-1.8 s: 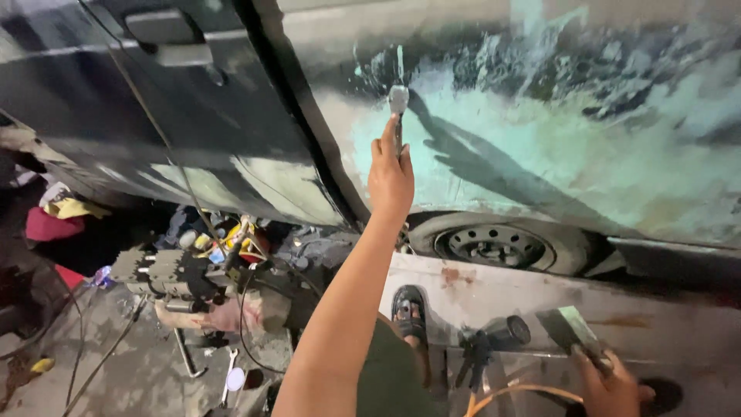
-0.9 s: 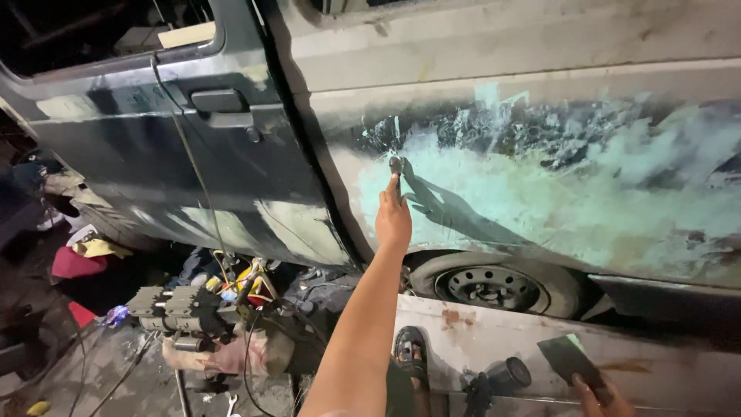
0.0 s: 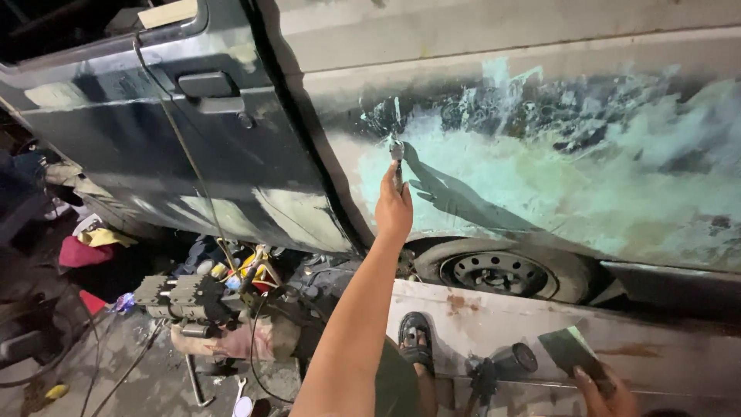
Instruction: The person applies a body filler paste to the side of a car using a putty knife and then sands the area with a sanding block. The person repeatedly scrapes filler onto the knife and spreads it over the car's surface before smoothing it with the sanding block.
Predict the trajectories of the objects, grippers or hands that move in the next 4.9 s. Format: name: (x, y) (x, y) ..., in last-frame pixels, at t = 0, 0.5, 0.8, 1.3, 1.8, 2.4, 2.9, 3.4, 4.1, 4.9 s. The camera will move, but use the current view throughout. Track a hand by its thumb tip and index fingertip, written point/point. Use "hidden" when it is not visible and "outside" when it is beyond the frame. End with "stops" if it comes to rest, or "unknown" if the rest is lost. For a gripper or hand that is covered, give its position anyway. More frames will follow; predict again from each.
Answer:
narrow putty knife: (397, 161) (380, 170) (395, 157) (402, 183) (370, 262) (362, 261) (359, 261) (363, 259) (370, 256) (362, 252)
wide rectangular filler spreader: (572, 353) (567, 349) (569, 353) (569, 354) (507, 329) (401, 162) (397, 123) (401, 133) (407, 147) (414, 155)
left hand: (407, 186)/(394, 164) (392, 191)/(378, 170) (405, 184)/(394, 161) (411, 207)/(399, 182) (379, 256)/(364, 254) (372, 261)/(359, 265) (370, 259)/(359, 261) (373, 258)/(362, 260) (380, 256)/(367, 258) (374, 253)/(362, 256)
right hand: (578, 368)/(579, 363) (575, 369)/(577, 375) (574, 369)/(578, 371) (576, 368)/(581, 369) (520, 369)/(510, 336) (410, 156)/(411, 161) (406, 117)/(411, 118) unknown

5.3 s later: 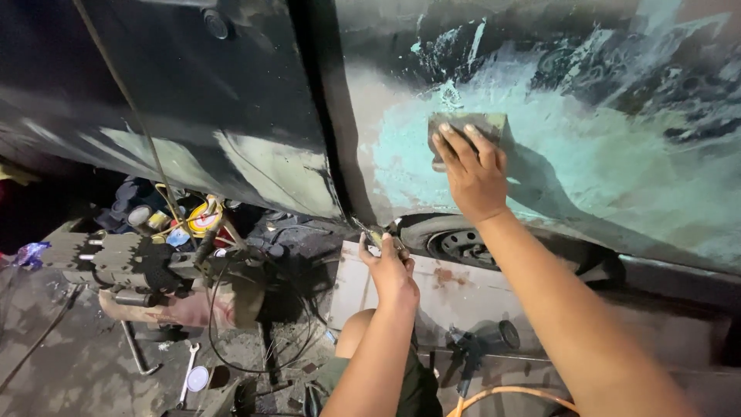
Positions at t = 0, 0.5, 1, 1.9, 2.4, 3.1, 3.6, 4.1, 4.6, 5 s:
narrow putty knife: (370, 235) (374, 233) (385, 229) (389, 236) (390, 231) (382, 232) (383, 237) (391, 236) (386, 229) (397, 230)
wide rectangular filler spreader: (467, 138) (452, 178) (449, 147) (494, 83) (456, 125) (449, 162) (454, 91) (479, 74) (467, 123) (461, 186)
left hand: (386, 235)/(365, 237) (394, 232)/(370, 233) (401, 231)/(381, 232) (404, 236)/(385, 234) (415, 229)/(388, 229) (403, 232)/(378, 238) (401, 237)/(379, 241) (407, 236)/(387, 235) (403, 232)/(381, 232) (415, 226)/(390, 217)
right hand: (445, 152)/(434, 136) (458, 184)/(471, 167) (461, 141)/(459, 149) (512, 101)/(505, 75) (455, 141)/(441, 122) (458, 157)/(461, 164) (475, 79)/(468, 81) (495, 112)/(496, 80) (453, 132)/(438, 110) (454, 206)/(444, 190)

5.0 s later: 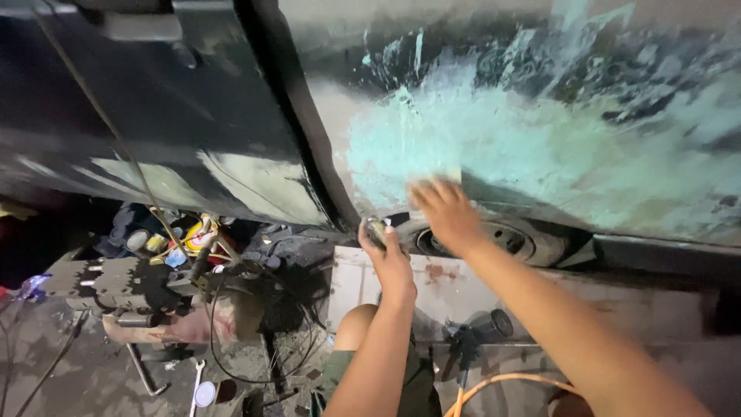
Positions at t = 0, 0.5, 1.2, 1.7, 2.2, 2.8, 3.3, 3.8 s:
narrow putty knife: (374, 232) (398, 156) (401, 135) (390, 144) (345, 234) (346, 227) (356, 222) (353, 222)
wide rectangular filler spreader: (434, 185) (543, 382) (549, 366) (521, 343) (409, 165) (440, 57) (411, 101) (420, 145)
left hand: (389, 227)/(367, 220) (414, 177)/(387, 154) (414, 161)/(391, 136) (400, 172)/(377, 148) (367, 224)/(342, 234) (360, 229)/(344, 232) (370, 223)/(356, 225) (372, 222)/(352, 230)
right hand: (429, 205)/(419, 191) (530, 379)/(522, 359) (548, 364)/(546, 357) (531, 339)/(527, 344) (419, 166)/(420, 167) (450, 61)/(449, 57) (406, 130)/(390, 110) (419, 166)/(400, 146)

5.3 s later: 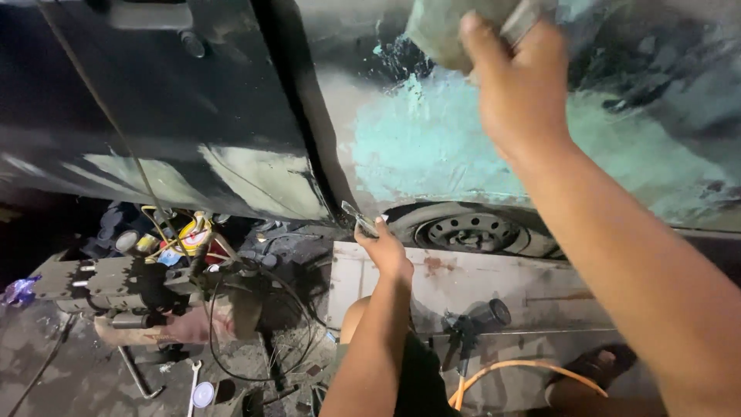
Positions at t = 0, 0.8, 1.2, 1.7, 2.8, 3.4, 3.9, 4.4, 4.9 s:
narrow putty knife: (360, 219) (359, 216) (371, 199) (409, 179) (414, 128) (412, 118) (423, 130) (435, 170) (538, 335)
wide rectangular filler spreader: (463, 30) (437, 145) (423, 156) hidden (575, 307) (566, 332) (563, 336) (562, 337) (603, 362)
left hand: (376, 220)/(359, 225) (381, 218)/(359, 222) (384, 212)/(367, 204) (420, 195)/(406, 183) (420, 144)/(420, 157) (412, 136)/(417, 157) (421, 146)/(425, 166) (436, 184)/(443, 198) (546, 343)/(537, 345)
right hand: (474, 28)/(469, 11) (435, 168)/(428, 154) (437, 147)/(443, 155) outside (585, 317)/(575, 307) (574, 368)/(573, 341) (560, 375)/(569, 347) (565, 368)/(569, 346) (605, 391)/(613, 364)

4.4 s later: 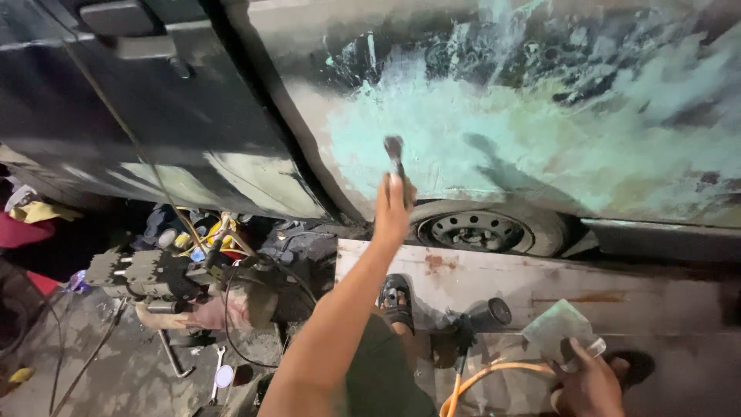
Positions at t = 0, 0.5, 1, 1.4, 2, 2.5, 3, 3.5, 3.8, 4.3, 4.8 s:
narrow putty knife: (397, 163) (501, 323) (516, 341) (505, 345) (500, 321) (496, 316) (504, 322) (505, 333) (504, 334) (511, 367) (494, 334)
wide rectangular filler spreader: (562, 332) (574, 354) (568, 339) (596, 338) (578, 347) (555, 323) (548, 323) (563, 328) (559, 332) (555, 327) (563, 330)
left hand: (397, 177)/(408, 190) (504, 330)/(502, 333) (514, 347)/(513, 342) (504, 357)/(500, 338) (496, 334)/(503, 313) (502, 333)/(488, 311) (512, 344)/(495, 319) (500, 356)/(500, 330) (495, 359)/(496, 333) (495, 377)/(504, 357) (503, 349)/(488, 327)
right hand: (562, 365)/(569, 343) (575, 383)/(583, 355) (578, 343)/(574, 353) (607, 344)/(603, 346) (583, 346)/(600, 338) (566, 337)/(571, 344) (558, 335)/(559, 342) (566, 330)/(569, 337) (566, 339)/(571, 349) (565, 332)/(567, 344) (583, 344)/(566, 326)

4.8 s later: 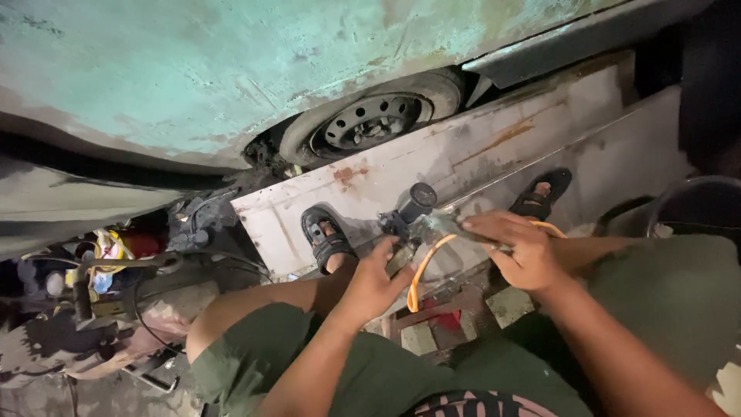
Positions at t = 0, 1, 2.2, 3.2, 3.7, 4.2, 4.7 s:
narrow putty knife: (403, 254) (408, 244) (406, 260) (419, 257) (405, 254) (405, 264) (406, 244)
wide rectangular filler spreader: (461, 228) (462, 221) (453, 233) (474, 219) (468, 226) (455, 234) (472, 219)
left hand: (413, 269)/(397, 247) (408, 263)/(398, 239) (410, 272)/(411, 254) (414, 279)/(411, 260) (408, 268)/(402, 250) (414, 281)/(406, 256) (407, 264)/(397, 239)
right hand: (484, 235)/(463, 223) (473, 225)/(478, 234) (476, 243)/(459, 233) (477, 216)/(479, 227) (482, 233)/(485, 243) (474, 240)/(460, 233) (483, 220)/(483, 223)

